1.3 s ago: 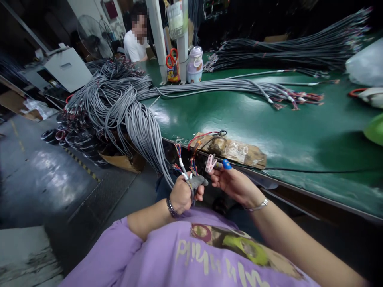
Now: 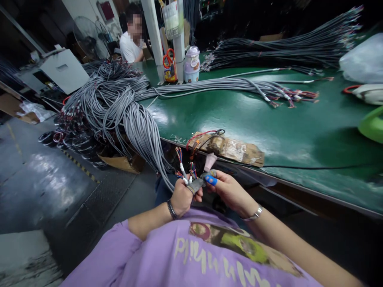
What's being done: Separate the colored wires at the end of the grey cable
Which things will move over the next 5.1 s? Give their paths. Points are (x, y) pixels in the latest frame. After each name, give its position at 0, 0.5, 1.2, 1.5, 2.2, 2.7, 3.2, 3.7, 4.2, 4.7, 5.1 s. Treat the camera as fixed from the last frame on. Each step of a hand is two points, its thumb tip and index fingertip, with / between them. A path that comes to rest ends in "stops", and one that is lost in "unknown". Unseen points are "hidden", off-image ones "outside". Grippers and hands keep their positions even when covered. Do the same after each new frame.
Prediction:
bunch of grey cables with colored wire ends: (185, 179) (183, 179) (185, 175) (187, 176) (179, 179) (186, 184) (189, 191) (187, 191) (188, 178) (185, 177) (192, 170)
left hand: (203, 179)/(200, 185) (203, 182)/(203, 183) (205, 177)/(205, 177) (206, 178)/(207, 178) (192, 177)/(198, 180) (198, 188)/(205, 192) (204, 197)/(201, 208) (202, 196)/(199, 205) (203, 179)/(198, 188) (202, 180)/(195, 188) (208, 180)/(201, 183)
right hand: (207, 179)/(209, 182) (204, 180)/(206, 182) (211, 155)/(206, 163) (213, 154)/(206, 162) (224, 172)/(224, 173) (236, 182)/(235, 180) (210, 202)/(205, 188) (197, 192)/(199, 191) (203, 178)/(207, 184) (218, 175)/(216, 186) (216, 159)/(209, 169)

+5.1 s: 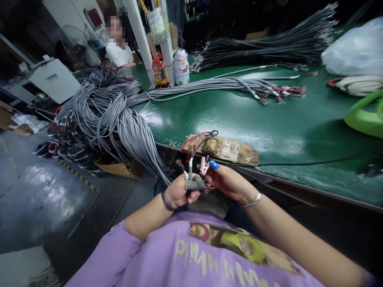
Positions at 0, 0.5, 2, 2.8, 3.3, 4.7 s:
bunch of grey cables with colored wire ends: (189, 175) (188, 174) (187, 180) (189, 180) (187, 180) (195, 187)
left hand: (204, 184)/(198, 187) (201, 182)/(198, 186) (204, 183)/(198, 190) (205, 180)/(199, 188) (202, 181)/(197, 188) (212, 195)/(202, 197)
right hand: (211, 162)/(205, 172) (210, 155)/(201, 164) (210, 159)/(204, 166) (212, 156)/(202, 166) (214, 156)/(202, 164) (201, 186)/(203, 189)

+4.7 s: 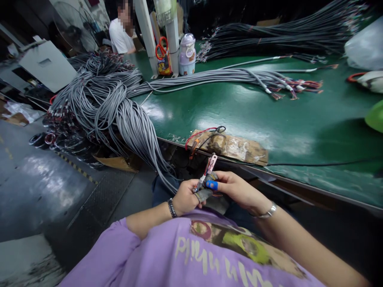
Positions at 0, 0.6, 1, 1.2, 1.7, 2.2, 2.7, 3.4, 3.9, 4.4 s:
bunch of grey cables with colored wire ends: (199, 185) (192, 179) (192, 178) (189, 176) (197, 178) (197, 178) (195, 180) (199, 182) (195, 181) (187, 178)
left hand: (217, 194)/(206, 196) (206, 182)/(201, 188) (206, 178)/(202, 185) (204, 177)/(201, 183) (211, 180)/(206, 184) (211, 180)/(205, 185) (209, 183)/(204, 186) (214, 190)/(206, 195) (212, 183)/(209, 193) (203, 179)/(203, 186)
right hand: (206, 185)/(207, 187) (210, 176)/(209, 179) (217, 153)/(210, 167) (218, 154)/(208, 166) (218, 155)/(210, 167) (218, 154)/(211, 168) (222, 156)/(210, 169) (208, 180)/(208, 185) (208, 177)/(210, 185) (200, 174)/(203, 178)

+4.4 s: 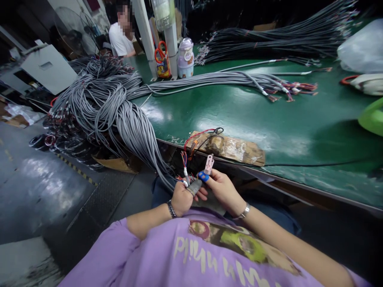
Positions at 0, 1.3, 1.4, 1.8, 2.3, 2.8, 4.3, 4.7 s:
left hand: (202, 179)/(202, 187) (197, 176)/(199, 185) (196, 176)/(198, 185) (195, 176)/(195, 184) (207, 178)/(204, 187) (210, 178)/(206, 185) (208, 178)/(206, 188) (202, 178)/(202, 186)
right hand: (198, 175)/(202, 178) (202, 178)/(208, 182) (202, 178)/(209, 184) (203, 185)/(208, 189) (212, 162)/(208, 171) unknown

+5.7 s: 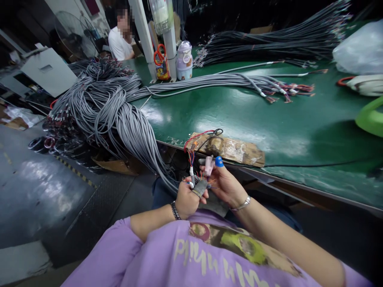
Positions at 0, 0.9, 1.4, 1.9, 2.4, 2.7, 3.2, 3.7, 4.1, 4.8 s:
bunch of grey cables with colored wire ends: (192, 180) (191, 178) (184, 181) (202, 189) (181, 177) (188, 175) (191, 177) (182, 177) (187, 178) (195, 187)
left hand: (206, 179)/(205, 189) (204, 177)/(203, 187) (198, 181)/(197, 188) (216, 199)/(206, 199) (196, 176)/(197, 185) (203, 174)/(203, 185) (205, 176)/(204, 186) (199, 177)/(197, 185) (201, 174)/(197, 181) (203, 185)/(200, 182)
right hand: (216, 156)/(204, 167) (213, 156)/(205, 163) (219, 162)/(205, 171) (204, 185)/(205, 187) (219, 167)/(210, 175) (215, 155)/(206, 168) (216, 156)/(206, 165) (216, 156)/(208, 166) (215, 155)/(204, 165) (213, 154)/(206, 161)

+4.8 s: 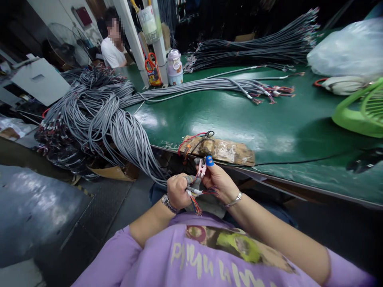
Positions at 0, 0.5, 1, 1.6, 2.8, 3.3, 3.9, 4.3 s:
bunch of grey cables with colored wire ends: (190, 190) (191, 190) (178, 182) (189, 187) (186, 178) (184, 182) (196, 199) (172, 191)
left hand: (198, 187)/(195, 185) (200, 188)/(197, 186) (191, 179)/(190, 185) (203, 192)/(195, 196) (202, 178)/(200, 185) (199, 183)/(197, 189) (212, 210)/(208, 206) (186, 187)/(194, 183)
right hand: (206, 156)/(200, 163) (208, 157)/(200, 164) (208, 164)/(199, 172) (196, 183)/(198, 184) (208, 157)/(199, 170) (214, 159)/(203, 171) (204, 195)/(201, 194) (203, 197)/(200, 198)

